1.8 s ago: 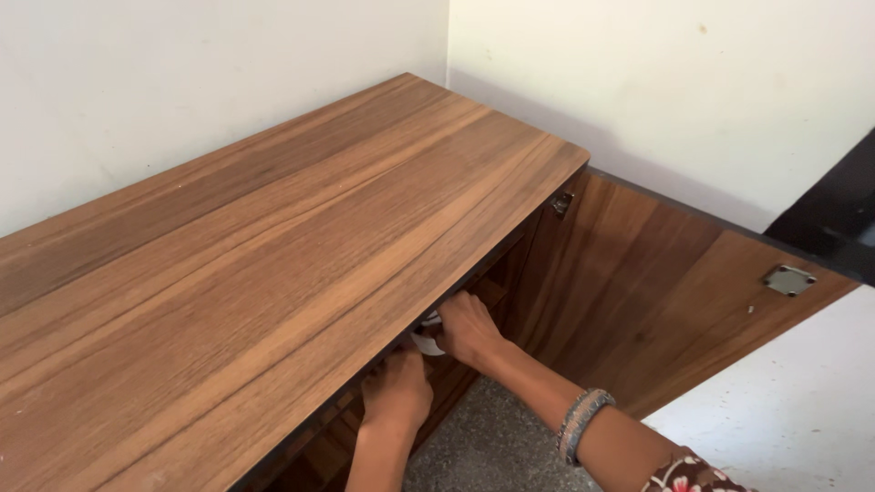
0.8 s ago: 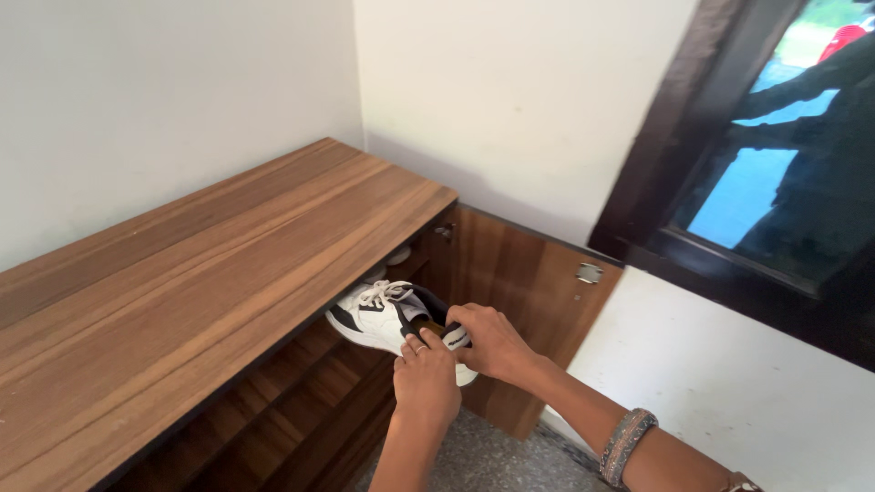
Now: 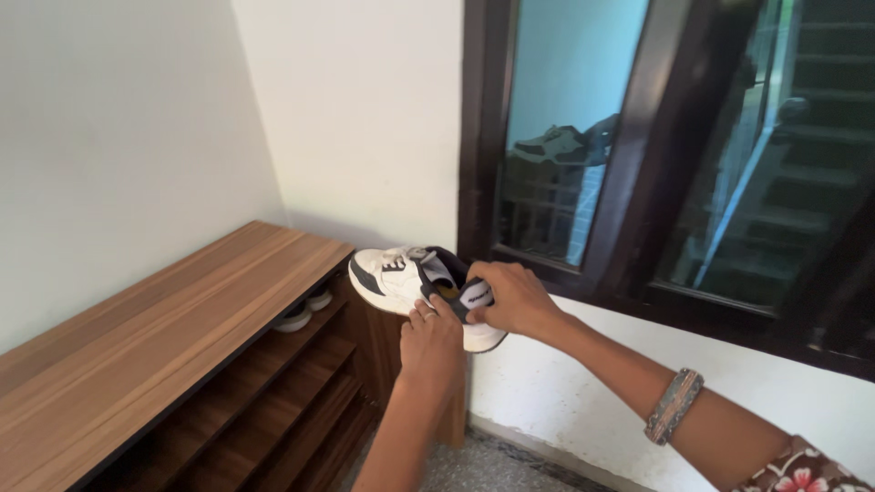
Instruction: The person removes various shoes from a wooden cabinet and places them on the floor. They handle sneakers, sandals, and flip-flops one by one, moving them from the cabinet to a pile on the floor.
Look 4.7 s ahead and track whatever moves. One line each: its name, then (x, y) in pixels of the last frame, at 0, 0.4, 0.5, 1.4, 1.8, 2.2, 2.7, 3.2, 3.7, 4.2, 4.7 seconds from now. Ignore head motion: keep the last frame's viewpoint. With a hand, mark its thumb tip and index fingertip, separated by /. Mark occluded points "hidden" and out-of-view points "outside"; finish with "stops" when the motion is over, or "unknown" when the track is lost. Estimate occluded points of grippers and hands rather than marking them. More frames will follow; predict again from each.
white and black sneaker: (416, 290) (505, 243) (525, 239) outside hidden hidden hidden hidden hidden hidden hidden
left hand: (443, 344)/(428, 294) (510, 310)/(509, 248) (527, 309)/(529, 246) outside unknown
right hand: (470, 319)/(472, 287) (568, 291)/(578, 255) (589, 289)/(600, 251) outside unknown

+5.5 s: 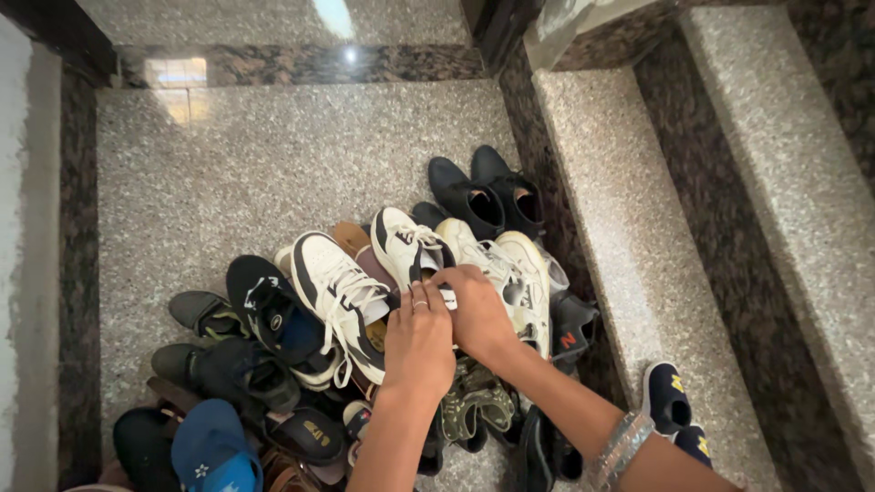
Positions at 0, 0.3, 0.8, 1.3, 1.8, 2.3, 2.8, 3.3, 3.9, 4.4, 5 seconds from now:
white and black sneaker: (412, 256) (362, 407) (362, 407) (362, 407) (362, 407) (362, 407) hidden hidden hidden hidden hidden
left hand: (433, 332)/(425, 281) (420, 339)/(414, 275) (369, 417)/(344, 271) unknown
right hand: (440, 305)/(437, 277) (433, 309)/(426, 272) (407, 373)/(377, 275) unknown

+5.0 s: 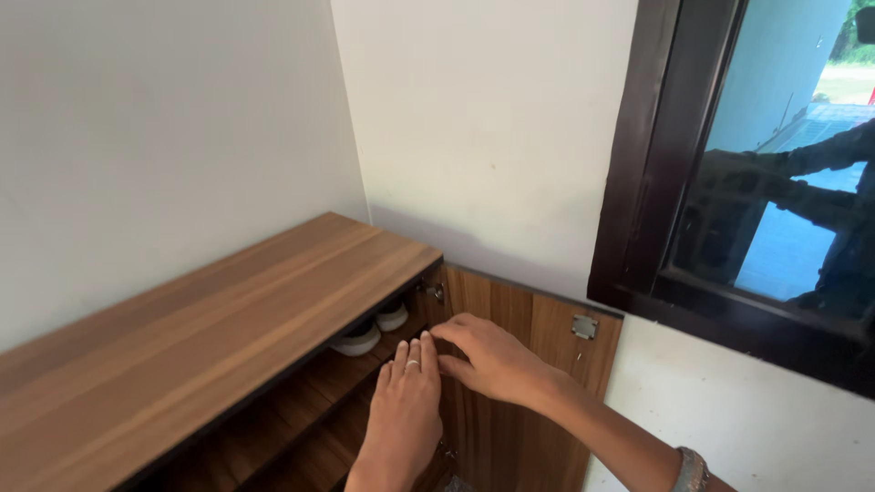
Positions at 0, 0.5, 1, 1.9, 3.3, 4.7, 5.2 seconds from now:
black sneaker with olive and white sole: (354, 338) (354, 338) (354, 338) (354, 338) (358, 379) (499, 438) (545, 462)
left hand: (412, 393)/(420, 335) (392, 416)/(402, 372) (396, 460)/(401, 423) (349, 423)/(349, 385) (352, 427)/(331, 396) (493, 486)/(482, 450) outside/(531, 468)
right hand: (438, 365)/(432, 335) (414, 400)/(410, 376) (413, 450)/(408, 427) (383, 394)/(382, 370) (368, 387)/(374, 364) (529, 491)/(543, 464) outside

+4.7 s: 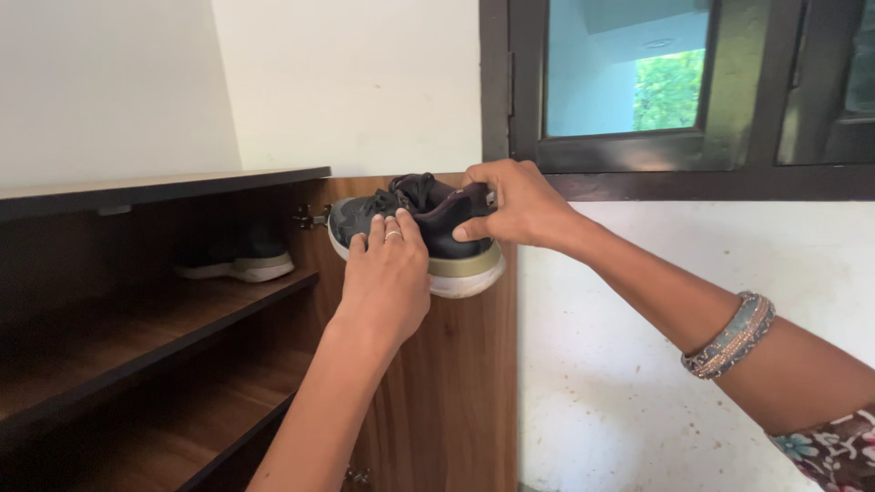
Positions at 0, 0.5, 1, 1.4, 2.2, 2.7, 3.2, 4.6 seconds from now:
black sneaker with olive and white sole: (417, 232) (474, 215) (648, 196) outside hidden hidden hidden hidden
left hand: (419, 277)/(398, 211) (477, 254)/(458, 183) (636, 243)/(645, 164) outside unknown
right hand: (463, 239)/(471, 204) (530, 222)/(542, 193) (754, 224)/(792, 191) outside unknown

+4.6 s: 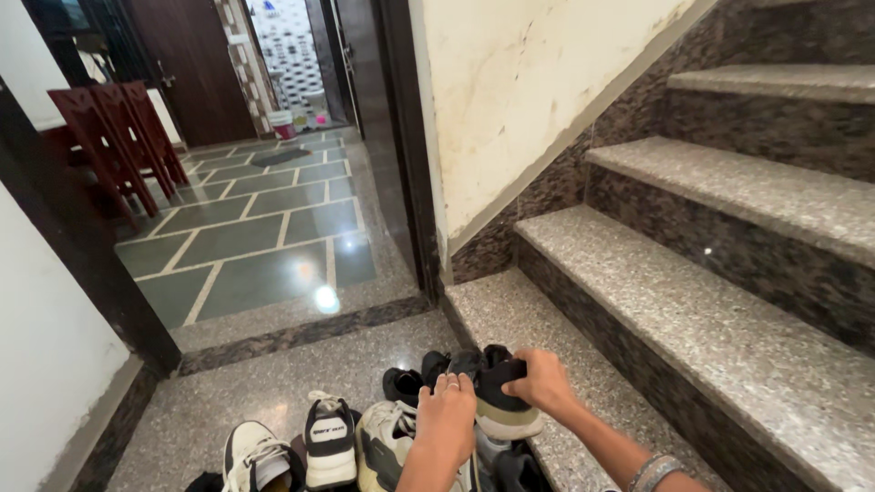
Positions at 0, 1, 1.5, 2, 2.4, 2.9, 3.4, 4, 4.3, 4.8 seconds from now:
black sneaker with olive and white sole: (495, 391) (483, 429) (483, 466) (483, 466) hidden hidden hidden hidden hidden hidden
left hand: (460, 424)/(458, 377) (431, 437)/(430, 396) (324, 491)/(320, 426) outside unknown
right hand: (507, 390)/(514, 366) (474, 415)/(474, 396) (338, 443)/(334, 422) outside unknown

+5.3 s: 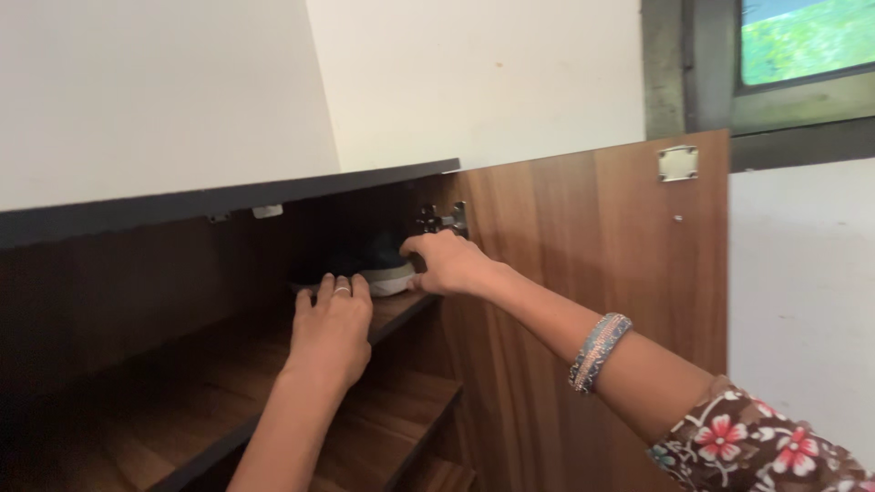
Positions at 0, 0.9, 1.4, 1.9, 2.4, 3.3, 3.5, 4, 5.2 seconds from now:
black sneaker with olive and white sole: (366, 267) (361, 264) (384, 277) (442, 271) (480, 284) outside outside hidden hidden
left hand: (347, 331)/(353, 275) (297, 315)/(303, 269) (325, 311)/(333, 260) (403, 321)/(401, 256) (487, 365)/(480, 281) (849, 345)/(831, 231) outside unknown
right hand: (410, 287)/(404, 250) (381, 258)/(383, 212) (407, 283)/(406, 240) (469, 270)/(473, 231) (542, 286)/(554, 237) outside outside unknown

